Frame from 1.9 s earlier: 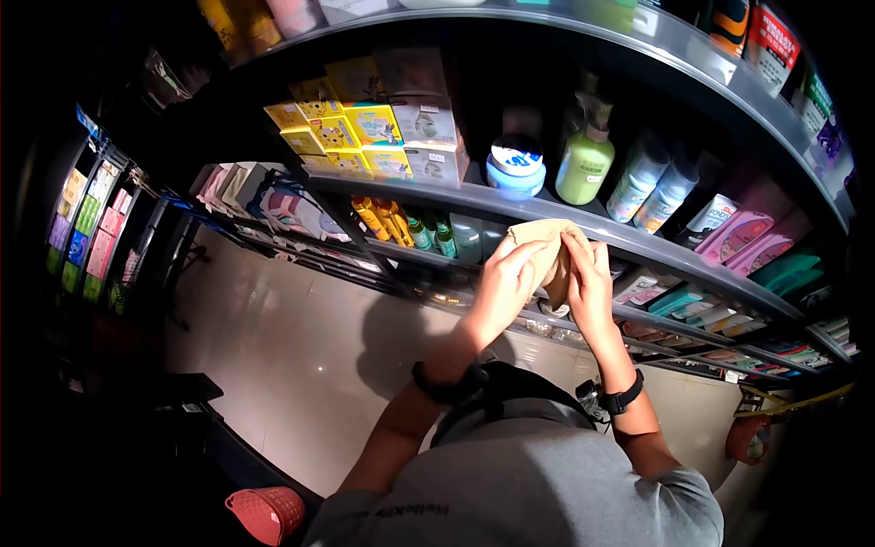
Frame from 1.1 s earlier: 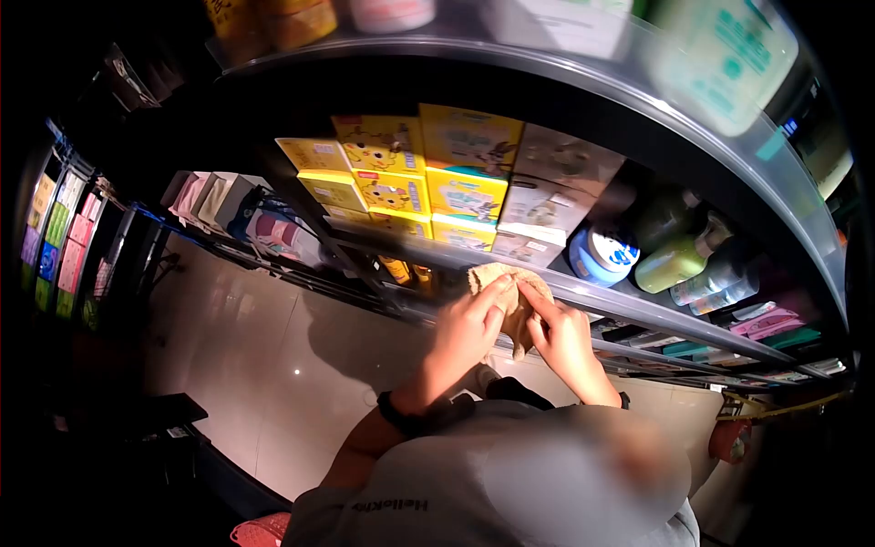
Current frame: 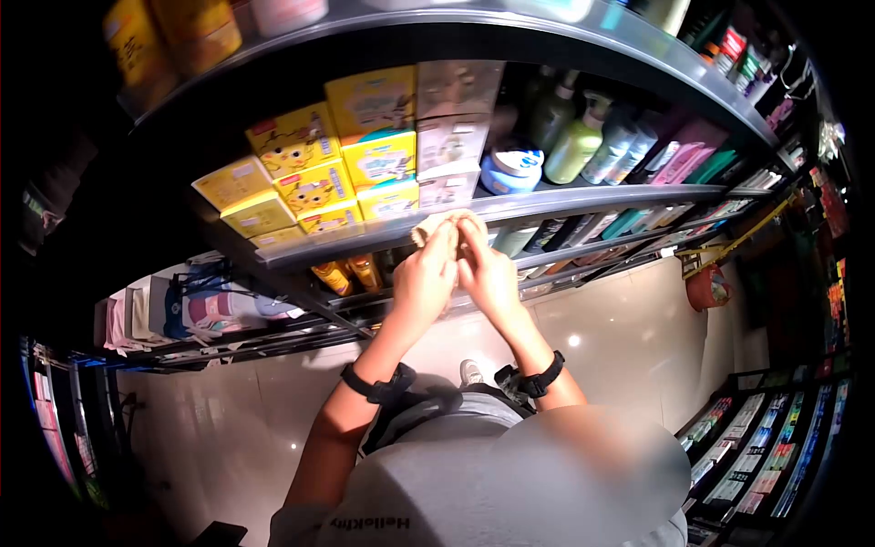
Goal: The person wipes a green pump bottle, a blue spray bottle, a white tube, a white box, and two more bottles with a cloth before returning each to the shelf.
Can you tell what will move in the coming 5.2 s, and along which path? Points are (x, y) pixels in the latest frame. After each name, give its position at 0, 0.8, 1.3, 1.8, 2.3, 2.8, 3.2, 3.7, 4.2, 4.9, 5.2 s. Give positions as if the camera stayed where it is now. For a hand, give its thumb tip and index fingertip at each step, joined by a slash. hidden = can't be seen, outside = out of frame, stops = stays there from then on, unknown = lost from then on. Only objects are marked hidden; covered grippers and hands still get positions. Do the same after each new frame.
tan cleaning cloth: (453, 228) (386, 263) (278, 270) (392, 252) (486, 261) (524, 149) (512, 142) (513, 147) (578, 145) (585, 268) (515, 270)
glossy pale pink box: (458, 89) (458, 89) (458, 89) (458, 89) (458, 89) (458, 89) (457, 89) (485, 87) (554, 103) (570, 210) (454, 226)
left hand: (449, 253)/(448, 219) (372, 266)/(369, 237) (286, 283)/(268, 261) (389, 259)/(378, 234) (465, 255)/(451, 201) (461, 149)/(418, 97) (465, 154)/(411, 109) (482, 145)/(454, 107) (567, 176)/(555, 132) (578, 260)/(528, 169) (473, 261)/(406, 196)
right hand: (463, 256)/(465, 218) (415, 256)/(391, 234) (305, 289)/(288, 260) (421, 256)/(403, 233) (512, 242)/(492, 212) (559, 123)/(535, 110) (543, 102)/(528, 96) (544, 96)/(526, 99) (592, 126)/(579, 110) (602, 258)/(586, 201) (546, 243)/(533, 208)

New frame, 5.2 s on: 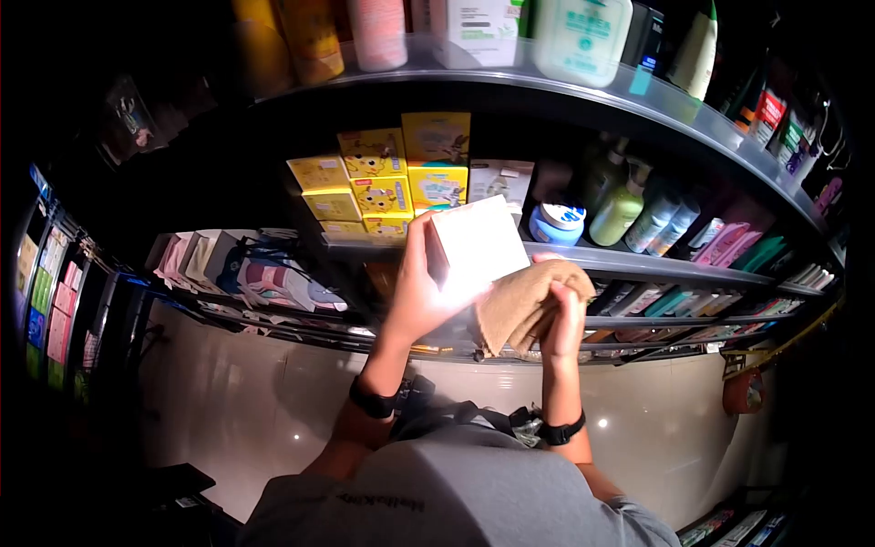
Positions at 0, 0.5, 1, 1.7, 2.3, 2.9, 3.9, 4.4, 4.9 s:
tan cleaning cloth: (528, 304) (430, 255) (419, 260) (390, 248) (381, 283) (310, 287) (341, 296) (349, 287) (442, 286)
glossy pale pink box: (477, 246) (415, 294) (398, 283) (329, 307) (336, 328) (288, 347) (326, 342) (300, 357) (408, 345)
left hand: (488, 281)/(445, 215) (462, 291)/(446, 234) (443, 310)/(390, 251) (356, 321)/(314, 265) (342, 331)/(331, 279) (295, 329)/(264, 299) (343, 350)/(312, 298) (321, 368)/(280, 322) (425, 364)/(395, 303)
right hand: (560, 284)/(557, 253) (435, 354)/(447, 277) (431, 279)/(458, 230) (383, 280)/(381, 264) (369, 305)/(368, 292) (324, 299)/(311, 296) (344, 314)/(349, 288) (353, 320)/(352, 299) (448, 360)/(450, 327)

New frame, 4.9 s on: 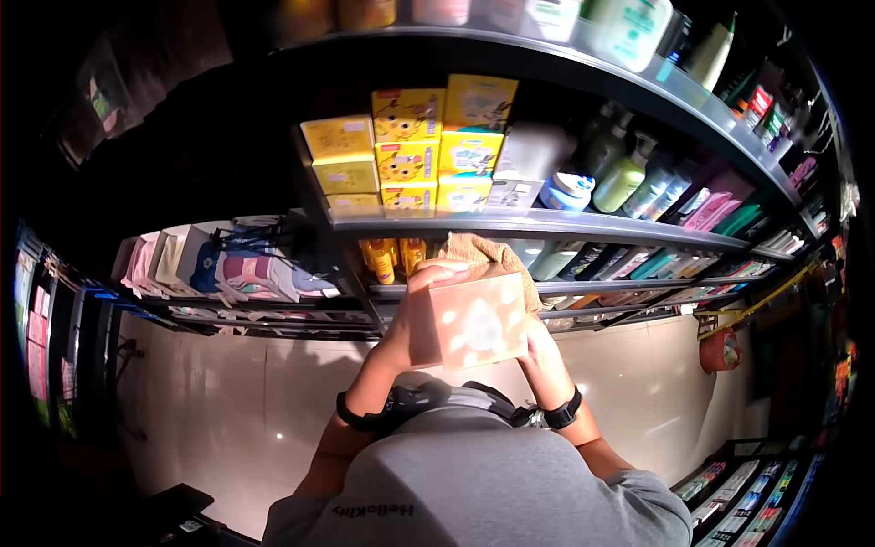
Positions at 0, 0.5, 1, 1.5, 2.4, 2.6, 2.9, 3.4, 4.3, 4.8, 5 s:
tan cleaning cloth: (487, 254) (505, 249) (531, 258) (554, 254) (588, 255) (622, 236) (635, 202) (613, 154) (598, 153) (612, 153) (618, 153)
glossy pale pink box: (470, 317) (488, 298) (510, 300) (494, 287) (554, 226) (597, 198) (615, 160) (583, 121) (595, 123) (606, 121) (604, 121)
left hand: (479, 336)/(452, 274) (499, 327)/(470, 258) (503, 310)/(483, 261) (494, 305)/(464, 247) (573, 280)/(503, 174) (599, 250)/(566, 143) (597, 200)/(583, 134) (575, 139)/(541, 109) (591, 125)/(570, 102) (607, 136)/(598, 114) (613, 135)/(604, 125)
right hand: (500, 330)/(500, 295) (513, 294)/(484, 276) (530, 293)/(507, 281) (560, 301)/(532, 254) (531, 292)/(534, 252) (577, 252)/(584, 222) (598, 210)/(599, 191) (590, 158)/(582, 150) (599, 146)/(588, 135) (617, 147)/(600, 138) (612, 152)/(597, 142)

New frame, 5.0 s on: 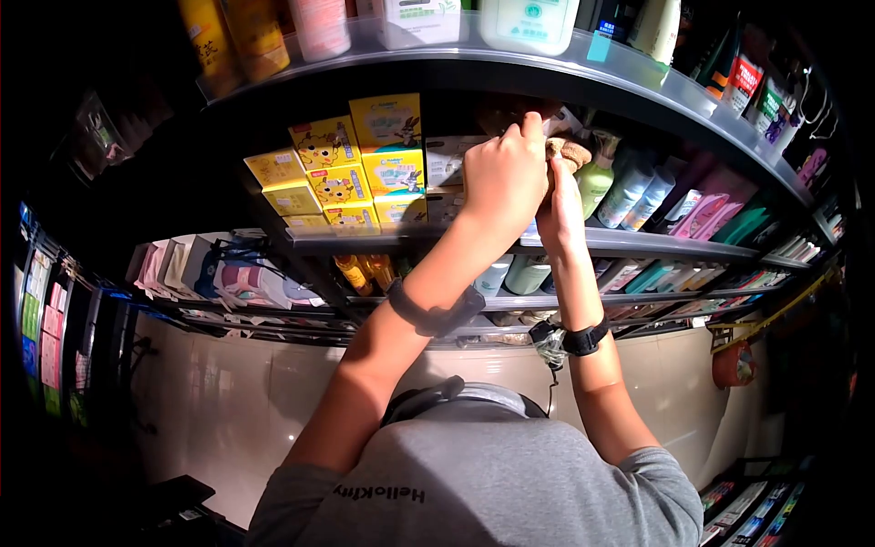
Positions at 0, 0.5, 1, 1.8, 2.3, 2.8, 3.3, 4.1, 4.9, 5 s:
tan cleaning cloth: (566, 155) (529, 140) (502, 142) (455, 282) (428, 278) (432, 303) (408, 316) (375, 256) (303, 250) (305, 252)
glossy pale pink box: (536, 120) (487, 113) (461, 116) stops
left hand: (540, 135)/(529, 124) (484, 128)/(467, 133) (423, 183)/(445, 145) (431, 275)/(434, 259) (401, 257)/(416, 243) (425, 315)/(393, 234) (359, 267)/(351, 271) (317, 253)/(319, 246) (298, 261)/(297, 238) (301, 263)/(299, 239)
right hand: (558, 154)/(542, 144) (520, 133)/(513, 131) (484, 152)/(484, 140) (496, 241)/(453, 244) (455, 319)/(455, 271) (439, 289)/(434, 291) (460, 322)/(459, 324) (452, 257)/(437, 238) (315, 268)/(310, 239) (320, 269)/(314, 242)

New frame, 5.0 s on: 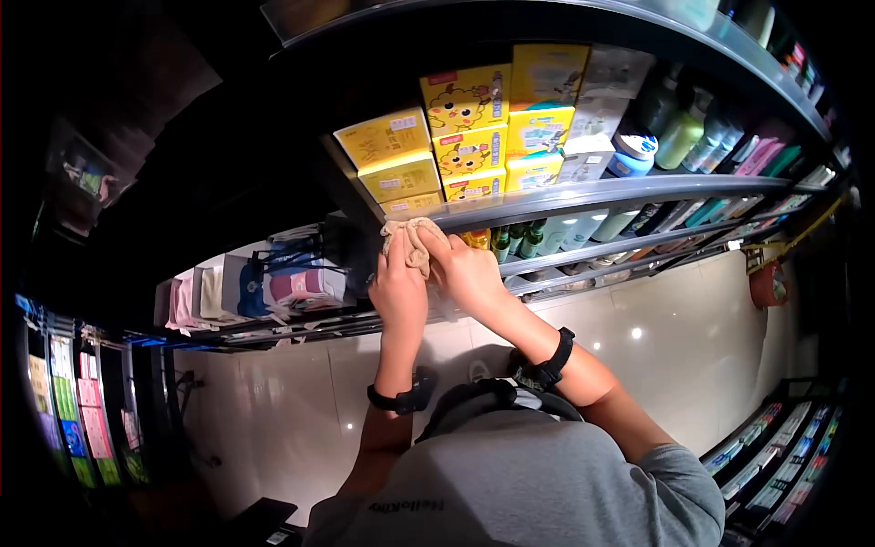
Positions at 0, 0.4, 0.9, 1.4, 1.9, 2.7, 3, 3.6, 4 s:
tan cleaning cloth: (413, 241) (492, 226) (405, 244) (468, 242) (644, 220) (710, 210) (677, 215) (518, 238) (458, 241)
left hand: (409, 255)/(400, 227) (489, 241)/(486, 208) (408, 262)/(394, 230) (442, 246)/(423, 218) (612, 221)/(608, 190) (688, 211)/(690, 183) (646, 217)/(645, 188) (463, 248)/(457, 217) (410, 259)/(399, 228)
right hand: (436, 258)/(424, 227) (509, 241)/(508, 207) (429, 252)/(416, 228) (512, 241)/(503, 209) (685, 210)/(685, 188) (734, 206)/(734, 185) (709, 205)/(709, 183) (583, 227)/(573, 196) (529, 237)/(516, 206)

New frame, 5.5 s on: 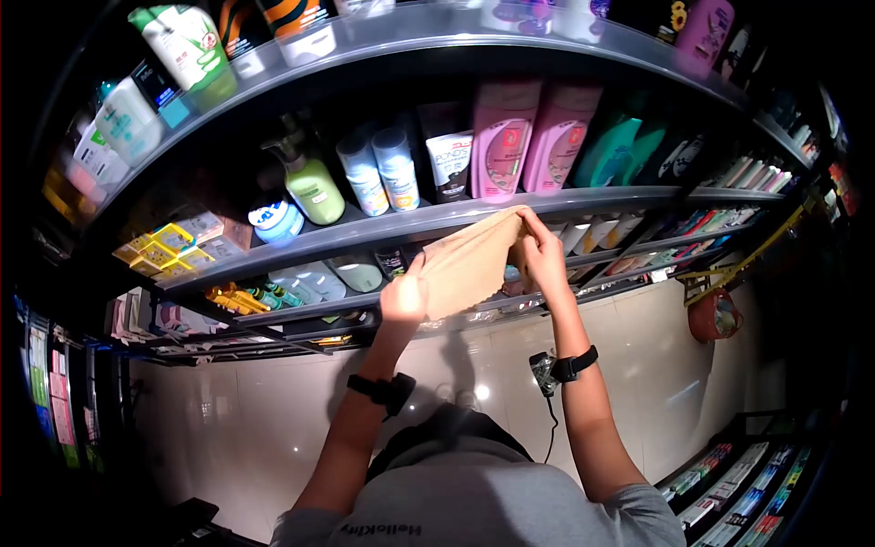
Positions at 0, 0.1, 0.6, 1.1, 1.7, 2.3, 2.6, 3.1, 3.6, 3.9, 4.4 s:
tan cleaning cloth: (470, 263) (476, 248) (449, 310) (610, 330) (679, 282) (680, 229) (670, 188) (637, 179) (648, 197) stops
teal green bottle: (608, 148) (608, 148) (608, 148) (608, 148) (608, 148) (609, 142) (607, 140) (619, 133) (623, 140) (619, 132) (613, 133)
left hand: (422, 276)/(420, 256) (421, 286)/(423, 267) (416, 299)/(400, 265) (588, 313)/(591, 297) (675, 247)/(669, 242) (615, 167)/(593, 137) (618, 169)/(592, 139) (635, 201)/(620, 164) (609, 188)/(603, 156) (628, 154)/(592, 126) (622, 158)/(596, 131)
right hand: (530, 231)/(524, 208) (530, 233)/(524, 208) (452, 291)/(426, 274) (638, 265)/(598, 247) (669, 290)/(665, 253) (687, 223)/(669, 207) (666, 202)/(662, 168) (631, 187)/(618, 167) (627, 205)/(638, 166) (631, 209)/(625, 176) (626, 187)/(627, 158)

